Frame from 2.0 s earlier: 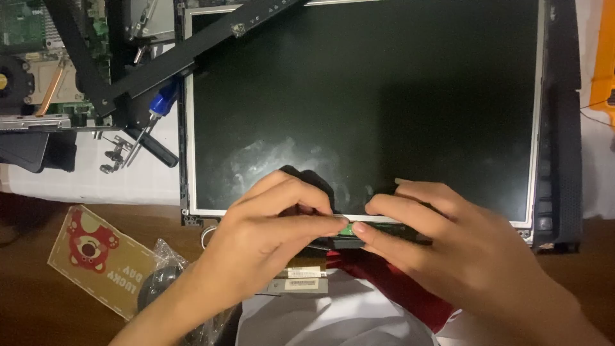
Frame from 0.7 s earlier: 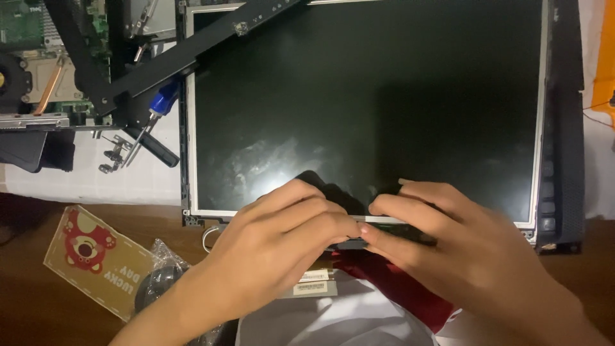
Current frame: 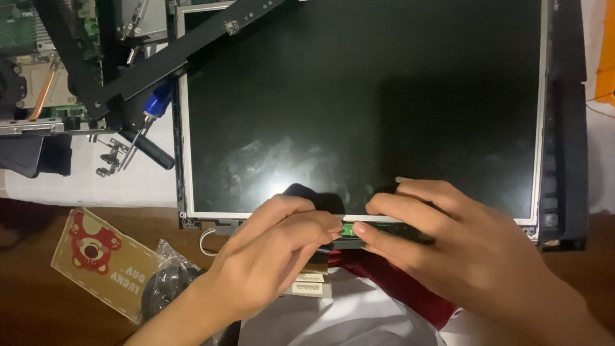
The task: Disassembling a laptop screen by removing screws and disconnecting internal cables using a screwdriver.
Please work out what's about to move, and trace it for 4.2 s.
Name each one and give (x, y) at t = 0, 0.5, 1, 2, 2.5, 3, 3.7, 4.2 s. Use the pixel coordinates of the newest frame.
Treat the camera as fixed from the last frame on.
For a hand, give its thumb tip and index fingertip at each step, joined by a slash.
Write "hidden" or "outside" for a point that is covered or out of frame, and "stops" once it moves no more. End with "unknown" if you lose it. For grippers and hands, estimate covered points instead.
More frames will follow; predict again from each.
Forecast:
left hand: (322, 233)/(326, 229) (318, 241)/(329, 241) (329, 257)/(340, 246) (317, 238)/(327, 231) (329, 257)/(336, 240) (326, 221)/(336, 213) (336, 213)/(352, 214) (301, 234)/(309, 232)
right hand: (380, 245)/(368, 229) (386, 250)/(368, 231) (387, 245)/(373, 234) (391, 258)/(366, 233) (386, 255)/(367, 233) (384, 252)/(369, 234) (379, 250)/(371, 234) (385, 262)/(365, 231)

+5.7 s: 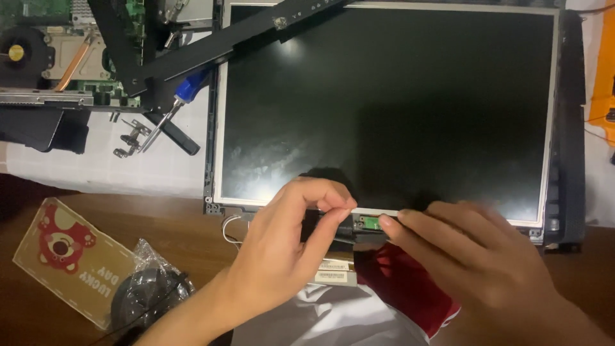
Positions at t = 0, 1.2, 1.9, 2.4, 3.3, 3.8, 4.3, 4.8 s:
left hand: (341, 212)/(340, 202) (354, 219)/(358, 208) (354, 219)/(362, 217) (348, 224)/(370, 216) (363, 221)/(365, 202) (370, 221)/(374, 196) (359, 231)/(380, 210) (373, 224)/(387, 205)
right hand: (407, 269)/(392, 225) (399, 250)/(408, 231) (405, 248)/(406, 231) (406, 246)/(407, 231) (407, 242)/(408, 230) (409, 243)/(408, 232) (412, 238)/(407, 232) (421, 245)/(409, 233)

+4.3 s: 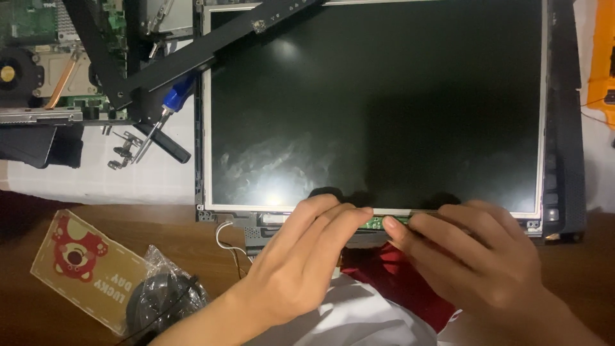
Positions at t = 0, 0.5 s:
left hand: (340, 231)/(361, 209) (359, 223)/(372, 203)

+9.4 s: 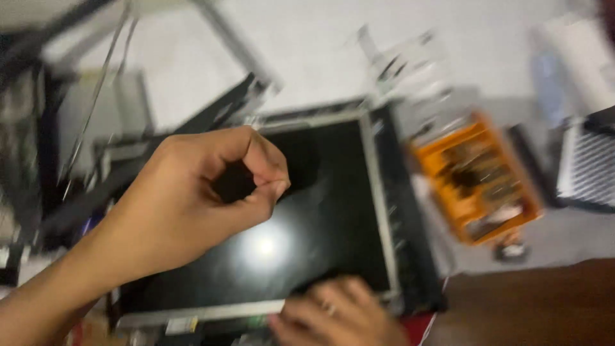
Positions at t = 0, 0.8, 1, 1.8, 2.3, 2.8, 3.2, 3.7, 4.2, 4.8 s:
left hand: (277, 190)/(263, 200) (219, 335)/(221, 330) (225, 333)/(226, 328) (226, 328)/(225, 330) (219, 333)/(222, 329) (217, 335)/(224, 326) (225, 334)/(223, 332) (225, 340)/(218, 337) (203, 326)/(224, 326) (217, 317)/(224, 328)
right hand: (271, 313)/(277, 316) (297, 330)/(266, 320) (297, 327)/(268, 325) (298, 330)/(273, 321) (298, 326)/(273, 319) (301, 324)/(270, 320) (300, 326)/(272, 321) (302, 323)/(273, 321) (296, 325)/(269, 326) (296, 323)/(270, 324)

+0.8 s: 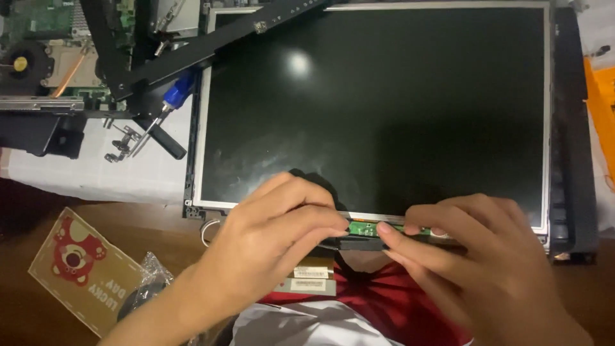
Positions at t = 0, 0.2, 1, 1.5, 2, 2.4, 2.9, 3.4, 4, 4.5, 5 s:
tiny screw: (347, 230) (349, 229) (353, 230) (350, 229) hidden hidden hidden hidden hidden (339, 181) (319, 167)
left hand: (338, 228)/(343, 222) (344, 228)/(350, 221) (347, 222)/(346, 224) (340, 224)/(346, 220) (330, 230)/(338, 224) (341, 231)/(333, 231) (336, 239)/(327, 235) (291, 230)/(317, 235) (310, 224)/(317, 236) (326, 175)/(318, 183) (308, 164)/(308, 167)

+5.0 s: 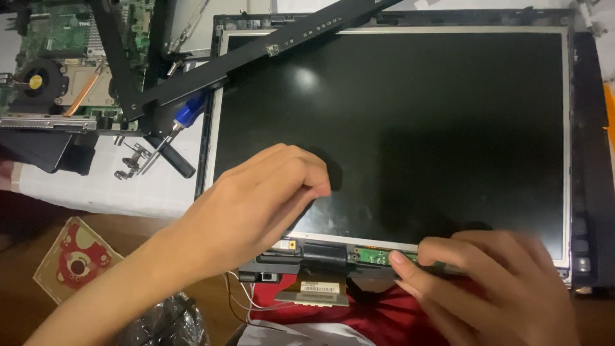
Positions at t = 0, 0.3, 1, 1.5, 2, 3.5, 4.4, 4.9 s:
left hand: (319, 191)/(319, 195) (301, 199)/(310, 200) (308, 197)/(314, 200) (307, 192)/(315, 196) (305, 194)/(319, 198) (332, 256)/(338, 273) (336, 276)/(349, 271) (421, 240)/(435, 233)
right hand: (424, 281)/(398, 265) (426, 277)/(398, 266) (424, 275)/(400, 267) (423, 274)/(398, 268) (427, 276)/(400, 266) (409, 279)/(399, 263) (417, 285)/(399, 266) (417, 292)/(417, 274)

